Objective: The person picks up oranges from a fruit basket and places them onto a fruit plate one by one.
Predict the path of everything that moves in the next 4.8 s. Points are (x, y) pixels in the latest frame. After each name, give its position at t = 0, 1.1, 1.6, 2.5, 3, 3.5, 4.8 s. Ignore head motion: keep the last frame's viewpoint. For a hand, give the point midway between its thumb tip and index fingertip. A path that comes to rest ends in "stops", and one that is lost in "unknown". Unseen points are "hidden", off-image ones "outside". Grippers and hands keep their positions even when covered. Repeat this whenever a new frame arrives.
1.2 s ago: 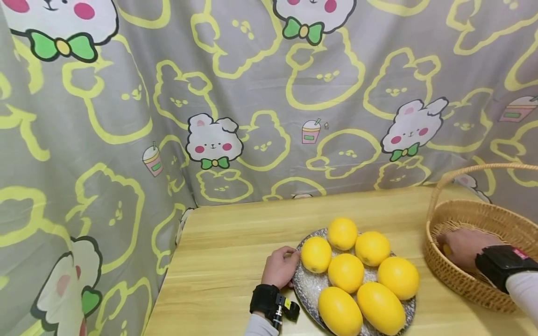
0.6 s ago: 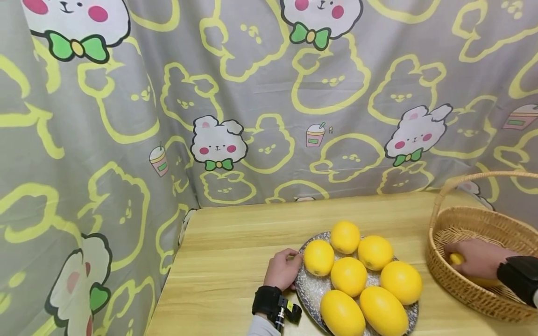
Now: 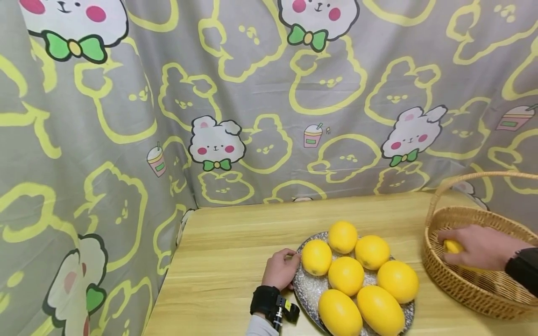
yellow-orange oval orange: (458, 247) (394, 250) (361, 259) (337, 270) (331, 270) (321, 272) (315, 278)
right hand: (446, 249) (382, 255) (352, 264) (328, 277) (320, 276) (314, 279) (310, 286)

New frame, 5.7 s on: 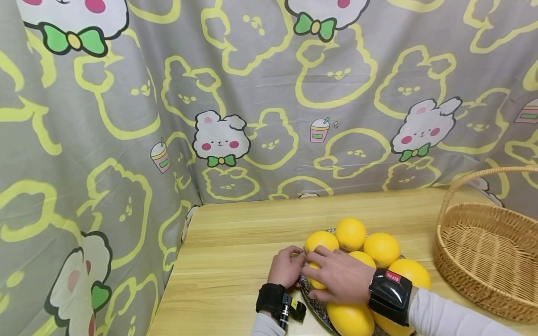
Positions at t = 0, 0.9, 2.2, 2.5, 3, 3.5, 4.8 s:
right hand: (312, 288) (309, 287) (310, 287) (310, 287) (311, 290) (316, 284) (361, 262)

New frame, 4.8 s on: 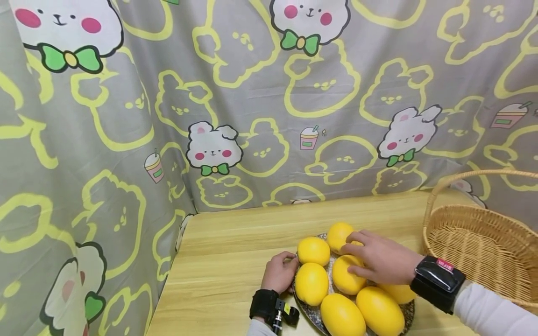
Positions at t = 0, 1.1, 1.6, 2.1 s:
right hand: (350, 264) (378, 266) (382, 267) (401, 264)

